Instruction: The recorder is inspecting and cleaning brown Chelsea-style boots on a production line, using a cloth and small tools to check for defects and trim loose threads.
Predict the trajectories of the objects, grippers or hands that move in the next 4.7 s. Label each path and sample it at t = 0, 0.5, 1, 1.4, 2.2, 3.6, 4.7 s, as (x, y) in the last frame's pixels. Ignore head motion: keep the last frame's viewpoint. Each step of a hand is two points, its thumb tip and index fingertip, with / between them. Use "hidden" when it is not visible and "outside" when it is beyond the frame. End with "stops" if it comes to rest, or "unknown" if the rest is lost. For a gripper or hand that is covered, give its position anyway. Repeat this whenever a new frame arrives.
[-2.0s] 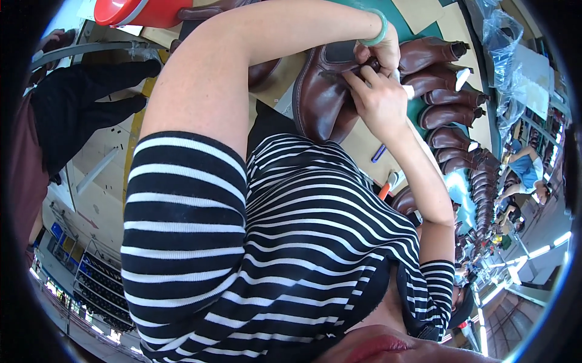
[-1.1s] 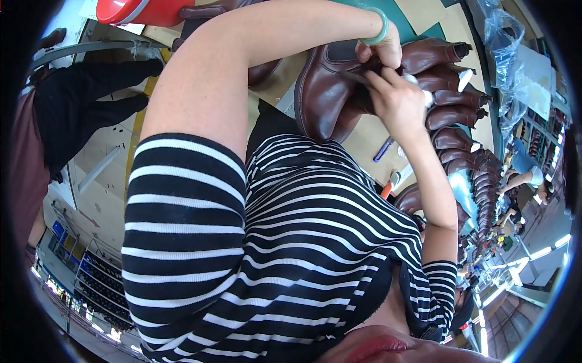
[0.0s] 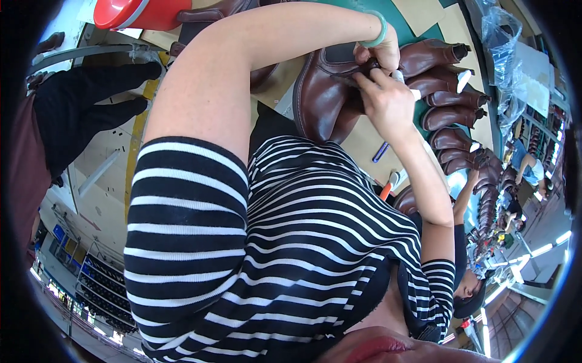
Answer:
brown Chelsea boot: (324, 93) (321, 92) (322, 87) (319, 87) (339, 73) (335, 50) (360, 80)
brown Chelsea boot: (348, 118) (348, 118) (348, 118) (348, 118) (348, 118) (399, 114) (391, 136)
white cleaning cloth: (400, 80) (435, 113) hidden hidden (352, 169) (357, 172) hidden
small brown rubber eraser block: (346, 81) (372, 87) (424, 111) (375, 121) stops
left hand: (378, 81)/(374, 70) (380, 82)/(373, 70) (378, 83)/(369, 64) (370, 76)/(354, 62) (323, 77)/(334, 45) (317, 86)/(299, 41) (340, 108)/(329, 62)
right hand: (373, 93)/(364, 82) (389, 103)/(383, 88) (428, 124)/(432, 113) (375, 137)/(382, 125) (350, 133)/(349, 124) (354, 143)/(364, 134) (372, 124)/(387, 112)

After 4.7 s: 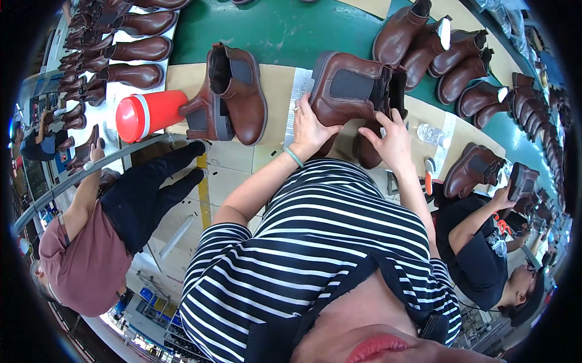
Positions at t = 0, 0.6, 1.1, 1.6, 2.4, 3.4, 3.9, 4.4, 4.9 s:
brown Chelsea boot: (341, 93) (339, 99) (329, 18) (340, 18) stops
brown Chelsea boot: (375, 136) (362, 129) (356, 34) (373, 29) stops
white cleaning cloth: hidden hidden (370, 52) (373, 70) (406, 161) (404, 146) (419, 178) (407, 170) (415, 168)
left hand: (339, 126)/(307, 93) (339, 131)/(314, 96) (331, 48)/(302, 17) (331, 23)/(315, 3) (423, 110)/(428, 101) (397, 109)/(400, 112) (408, 121)/(411, 122) (417, 156)/(415, 154) (414, 152)/(418, 146)
right hand: (367, 129)/(377, 111) (356, 114)/(363, 111) (349, 18)/(357, 16) (384, 45)/(383, 31) (425, 149)/(425, 146) (421, 160)/(423, 152) (434, 179)/(431, 180) (426, 169)/(431, 164) (421, 168)/(425, 163)

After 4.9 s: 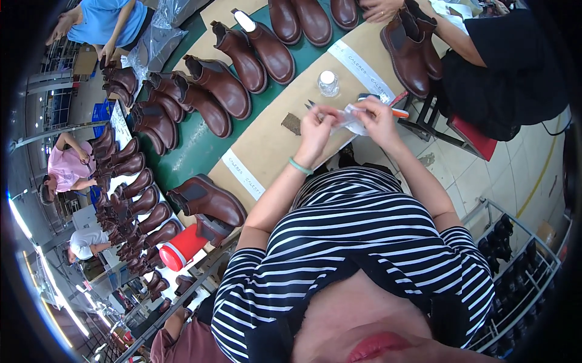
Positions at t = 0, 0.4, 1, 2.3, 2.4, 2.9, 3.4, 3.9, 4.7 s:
brown Chelsea boot: (166, 104) (166, 104) (166, 104) (166, 104) (166, 104) (173, 106) (159, 133) (246, 183) (257, 189)
brown Chelsea boot: (170, 88) (170, 88) (170, 88) (170, 88) (170, 88) (183, 88) (163, 109) (262, 165) (261, 167)
white cleaning cloth: (351, 121) (345, 115) (351, 107) (353, 106) (338, 111) (303, 167) (311, 165) (321, 141) (252, 140)
small clear bottle with white cap: (328, 84) (328, 82) (323, 65) (330, 74) (330, 76) (323, 80) stops
left hand: (331, 114)/(331, 104) (333, 90)/(329, 69) (323, 79)/(337, 62) (336, 88)/(328, 67) (329, 91)/(324, 71) (176, 86)/(161, 77) (155, 110)/(147, 109) (259, 172)/(248, 173) (231, 151)/(229, 151)
right hand: (354, 115)/(353, 107) (343, 91)/(342, 86) (346, 93)/(348, 88) (350, 95)/(352, 94) (343, 101)/(348, 99) (295, 148)/(298, 145) (302, 154)/(301, 150) (300, 131)/(301, 129) (231, 139)/(231, 134)

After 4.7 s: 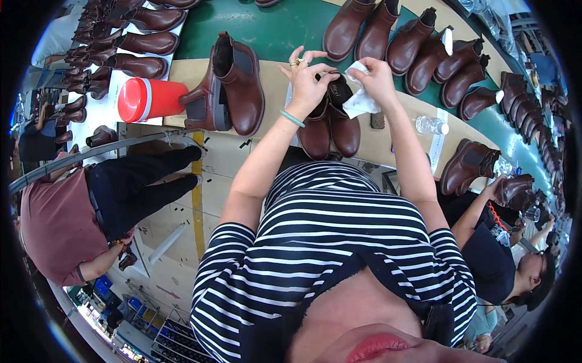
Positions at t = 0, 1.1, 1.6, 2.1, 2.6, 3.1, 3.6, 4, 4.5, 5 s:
brown Chelsea boot: (315, 127) (310, 117) (310, 117) (309, 100) (309, 100) (309, 100) (310, 114) (312, 117) (309, 120) (306, 117)
brown Chelsea boot: (343, 118) (341, 125) (341, 125) (339, 115) (343, 114) (342, 111) (330, 114) stops
white cleaning cloth: (360, 94) (335, 88) (327, 88) (383, 115) (373, 125) (374, 120) (378, 111) (357, 110) (341, 112) (391, 111)
left hand: (335, 78)/(334, 75) (310, 77)/(309, 74) (308, 77)/(308, 74) (333, 68)/(332, 67) (321, 108)/(309, 83) (325, 103)/(314, 79) (308, 70)/(302, 70) (319, 108)/(314, 91) (321, 113)/(314, 97) (279, 89)/(282, 77)
right hand: (347, 71)/(350, 68) (322, 61)/(325, 54) (314, 64)/(317, 58) (371, 90)/(372, 88) (356, 105)/(356, 102) (359, 104)/(362, 102) (366, 88)/(365, 86) (335, 95)/(336, 92) (318, 104)/(314, 96) (376, 96)/(377, 92)

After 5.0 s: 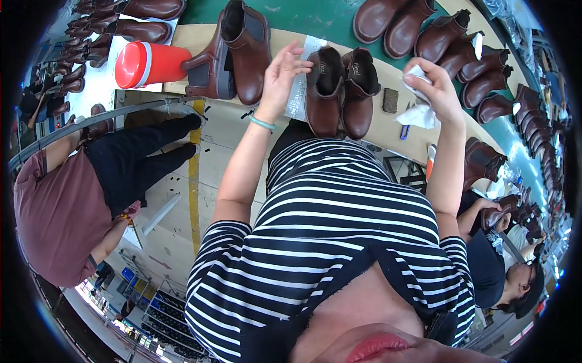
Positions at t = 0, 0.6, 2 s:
brown Chelsea boot: (325, 93) (320, 87) (305, 82)
brown Chelsea boot: (359, 93) (358, 93) (377, 107)
white cleaning cloth: (418, 102) (379, 154) (397, 164)
left hand: (298, 61)/(302, 48) (317, 125)/(311, 124) (309, 123)/(292, 110)
right hand: (405, 83)/(405, 79) (370, 135)/(365, 133) (384, 147)/(382, 143)

